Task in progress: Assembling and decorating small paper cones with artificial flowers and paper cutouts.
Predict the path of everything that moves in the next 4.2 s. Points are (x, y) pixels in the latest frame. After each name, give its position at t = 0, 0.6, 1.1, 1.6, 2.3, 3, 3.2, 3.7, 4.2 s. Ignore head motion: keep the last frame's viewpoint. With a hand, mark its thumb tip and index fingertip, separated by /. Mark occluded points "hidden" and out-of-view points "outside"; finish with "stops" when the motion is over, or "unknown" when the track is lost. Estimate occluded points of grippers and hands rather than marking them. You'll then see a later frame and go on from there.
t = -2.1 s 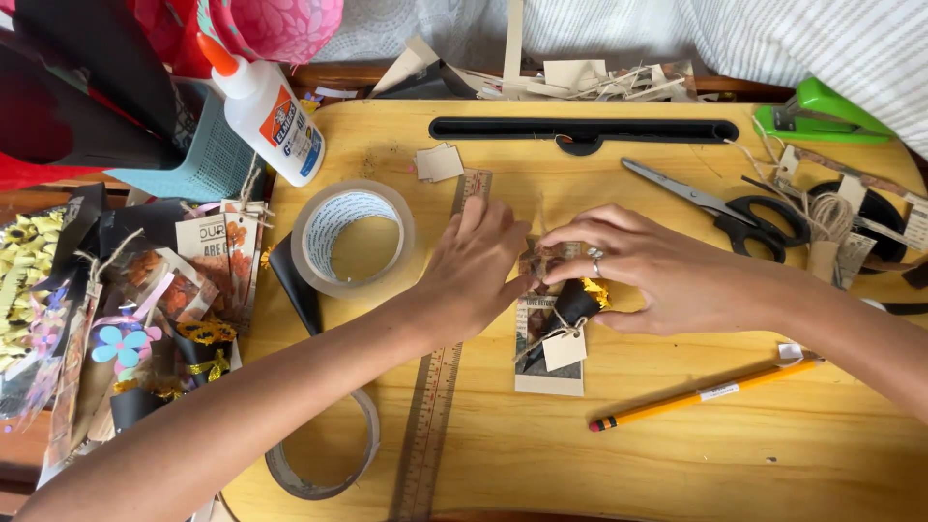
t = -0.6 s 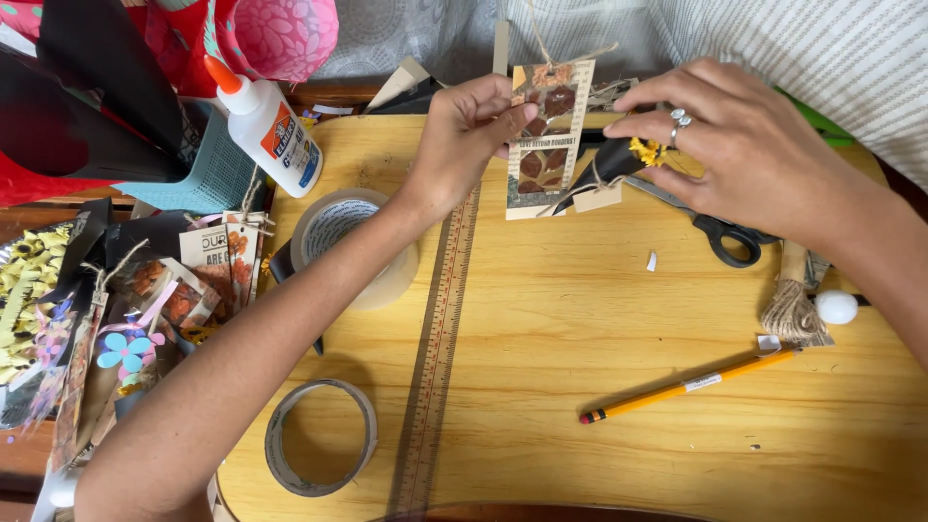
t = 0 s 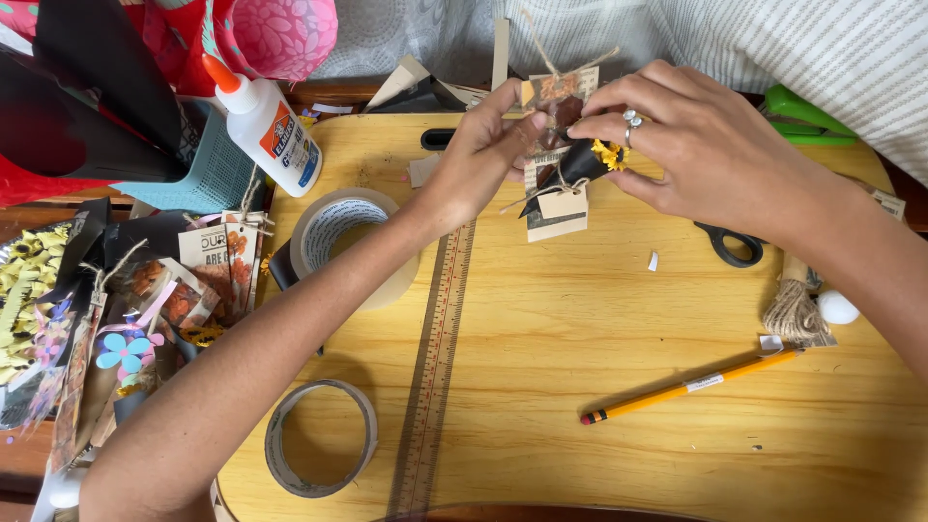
black paper cone bouquet with yellow sunflowers: (584, 161) (579, 163) (578, 164) (553, 64) (558, 95) (581, 109) (589, 113) (607, 143) (613, 144)
printed paper bookmark with twine tie: (557, 151) (554, 152) (558, 152) (537, 82) (536, 89) (565, 110) (571, 116) (584, 131) (587, 134)
left hand: (546, 117)/(541, 127) (582, 198)/(577, 116) (585, 187)/(574, 147) (554, 104)/(551, 54) (554, 127)/(530, 90) (574, 153)/(572, 77) (580, 157)/(579, 78) (596, 184)/(606, 97) (598, 186)/(608, 98)
right hand: (613, 176)/(578, 127) (606, 166)/(574, 131) (600, 161)/(568, 134) (642, 140)/(650, 49) (663, 150)/(662, 77) (659, 161)/(656, 87) (649, 167)/(638, 117) (604, 202)/(613, 208) (606, 201)/(618, 206)

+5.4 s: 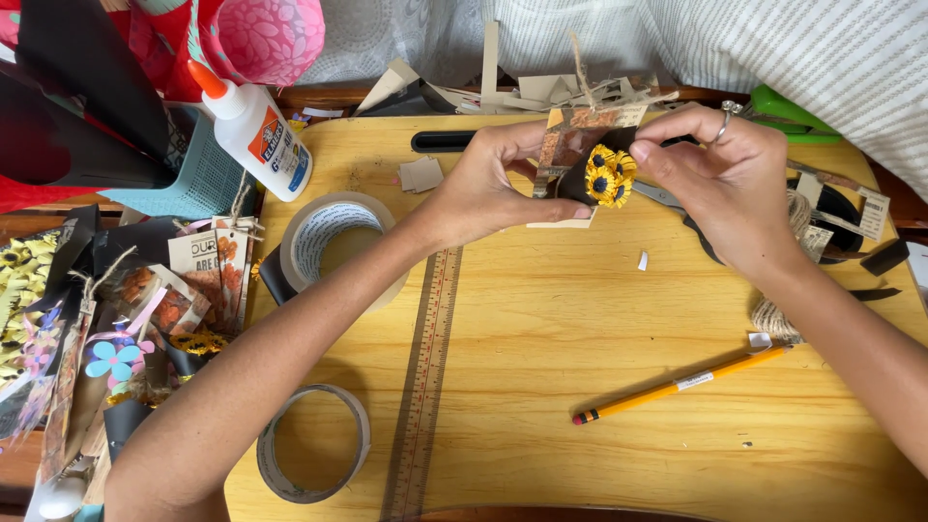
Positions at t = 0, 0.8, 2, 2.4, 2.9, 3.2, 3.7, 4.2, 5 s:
black paper cone bouquet with yellow sunflowers: (600, 175) (612, 180) (596, 170) (592, 182) (591, 213) (580, 175) (548, 155) (559, 163) (557, 172)
printed paper bookmark with twine tie: (576, 157) (587, 160) (577, 155) (568, 162) (577, 188) (563, 147) (548, 172) (556, 177) (549, 193)
left hand: (590, 213)/(581, 182) (598, 220)/(611, 168) (597, 211)/(601, 156) (592, 219)/(597, 140) (585, 232)/(588, 185) (579, 217)/(559, 183) (563, 192)/(556, 137) (573, 202)/(571, 149) (574, 214)/(566, 171)
right hand: (634, 152)/(636, 145) (641, 153)/(648, 157) (637, 189)/(587, 192) (654, 177)/(610, 174) (754, 103)/(730, 102) (744, 107)/(723, 91) (729, 102)/(705, 96) (722, 106)/(694, 102) (594, 195)/(602, 137)

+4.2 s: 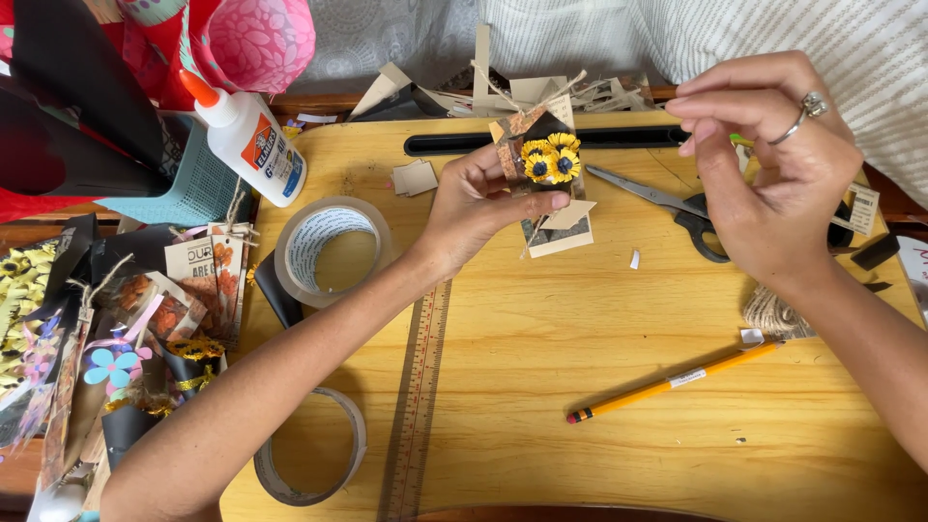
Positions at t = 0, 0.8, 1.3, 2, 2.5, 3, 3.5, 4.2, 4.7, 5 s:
black paper cone bouquet with yellow sunflowers: (548, 165) (547, 175) (553, 187) (556, 167) (560, 165) (556, 172) (569, 182) (570, 206) (554, 213) (538, 204)
printed paper bookmark with twine tie: (545, 180) (540, 195) (544, 204) (542, 178) (538, 173) (534, 169) (538, 175) (535, 196) (524, 201) (507, 192)
left hand: (562, 204)/(559, 152) (564, 216)/(556, 173) (570, 225)/(561, 183) (572, 204)/(562, 159) (567, 201)/(558, 156) (575, 205)/(562, 166) (572, 214)/(559, 167) (566, 225)/(562, 181) (558, 246)/(560, 181) (548, 237)/(548, 175)
right hand: (703, 108)/(676, 104) (584, 196)/(591, 139) (588, 196)/(579, 151) (598, 203)/(570, 183) (613, 202)/(561, 185) (564, 210)/(551, 207) (588, 208)/(602, 201) (607, 238)/(553, 218) (581, 219)/(523, 207) (593, 188)/(524, 198)

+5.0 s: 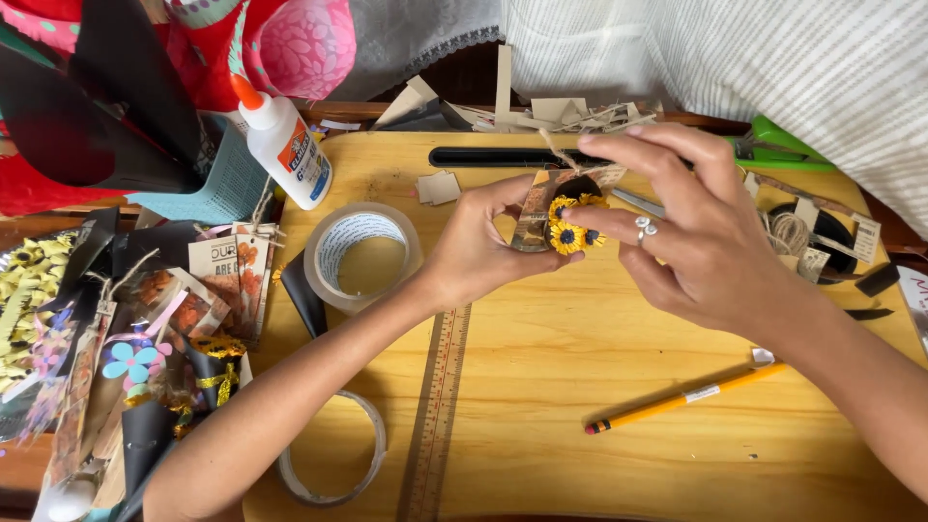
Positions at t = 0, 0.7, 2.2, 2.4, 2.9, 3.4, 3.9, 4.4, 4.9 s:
black paper cone bouquet with yellow sunflowers: (576, 220) (569, 249) (566, 248) (567, 246) (568, 243) (568, 243) (572, 247) (581, 265) (579, 267)
printed paper bookmark with twine tie: (542, 207) (535, 249) (544, 226) (545, 224) (545, 223) (547, 223) (559, 225) (556, 250) (566, 246)
left hand: (580, 253)/(584, 193) (559, 287)/(572, 228) (564, 273)/(559, 217) (566, 269)/(559, 216) (567, 261)/(559, 214) (569, 262)/(558, 213) (574, 260)/(562, 221) (568, 259)/(568, 235) (570, 267)/(573, 227)
right hand: (633, 208)/(566, 214) (610, 243)/(545, 225) (676, 197)/(599, 206) (678, 192)/(597, 208) (673, 210)/(608, 202) (668, 212)/(588, 210) (667, 222)/(584, 217) (606, 269)/(545, 259) (639, 228)/(560, 250)

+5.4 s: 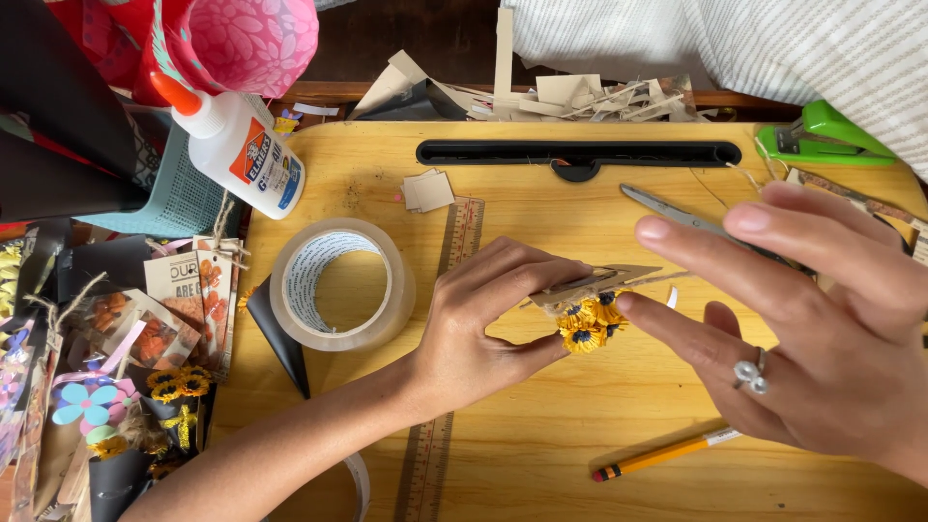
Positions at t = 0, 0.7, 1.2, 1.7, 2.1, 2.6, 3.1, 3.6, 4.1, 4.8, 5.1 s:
black paper cone bouquet with yellow sunflowers: (589, 322) (589, 319) (589, 316) (587, 314) (586, 312) (580, 302) (578, 295) (562, 278) (567, 278) (577, 296) (577, 291)
printed paper bookmark with twine tie: (583, 287) (581, 285) (574, 288) (580, 281) (577, 281) (561, 274) (551, 270) (534, 262) (557, 264) (563, 274) (558, 271)
left hand: (582, 318)/(584, 274) (585, 316)/(582, 275) (587, 318)/(580, 274) (580, 315)/(579, 268) (585, 318)/(580, 269) (579, 311)/(572, 267) (579, 307)/(571, 264) (575, 309)/(552, 247) (592, 332)/(576, 267) (599, 338)/(559, 306) (596, 328)/(568, 284)
right hand: (730, 290)/(614, 293) (662, 280)/(608, 301) (684, 282)/(581, 312) (683, 267)/(608, 294) (660, 291)/(607, 301) (686, 243)/(678, 211) (696, 281)/(595, 319) (712, 291)/(605, 268) (621, 297)/(636, 290) (624, 298)/(639, 295) (638, 295)/(660, 298)

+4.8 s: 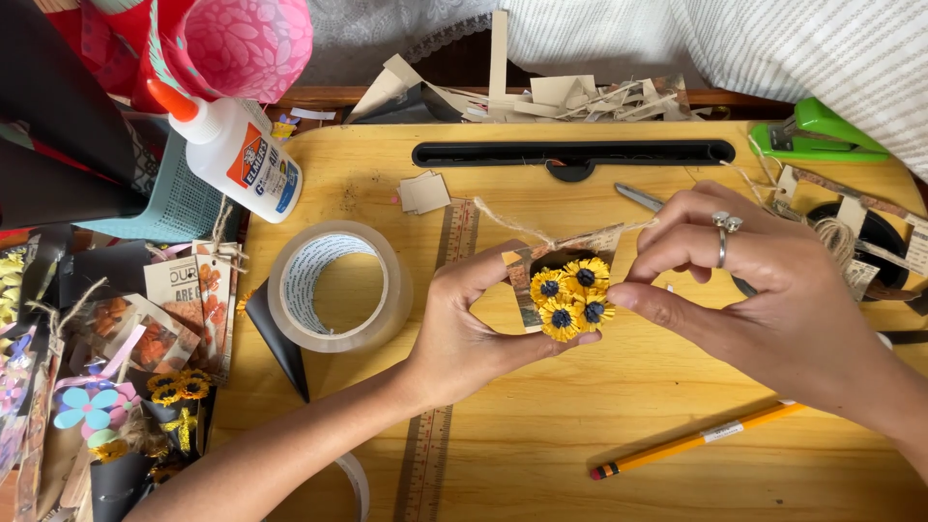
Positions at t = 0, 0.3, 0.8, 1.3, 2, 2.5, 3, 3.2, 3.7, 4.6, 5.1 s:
black paper cone bouquet with yellow sunflowers: (570, 294) (570, 289) (574, 286) (565, 284) (563, 278) (564, 277) (564, 272) (563, 270) (563, 270) (573, 278) (570, 276)
printed paper bookmark with twine tie: (555, 273) (551, 270) (558, 270) (562, 312) (566, 298) (563, 298) (561, 296) (559, 294) (556, 287) (564, 289) (568, 297)
left hand: (592, 335)/(552, 304) (589, 325)/(561, 283) (596, 332)/(580, 288) (577, 323)/(582, 278) (572, 313)/(567, 274) (570, 305)/(571, 257) (569, 304)/(567, 264) (568, 302)/(564, 262) (571, 307)/(568, 235) (585, 324)/(550, 247) (573, 310)/(540, 280)
right hand: (616, 295)/(631, 292) (630, 292)/(651, 295) (634, 295)/(636, 279) (643, 247)/(629, 241) (607, 331)/(608, 330) (603, 327)/(603, 336) (605, 331)/(602, 340) (605, 333)/(603, 339) (614, 328)/(605, 320) stops

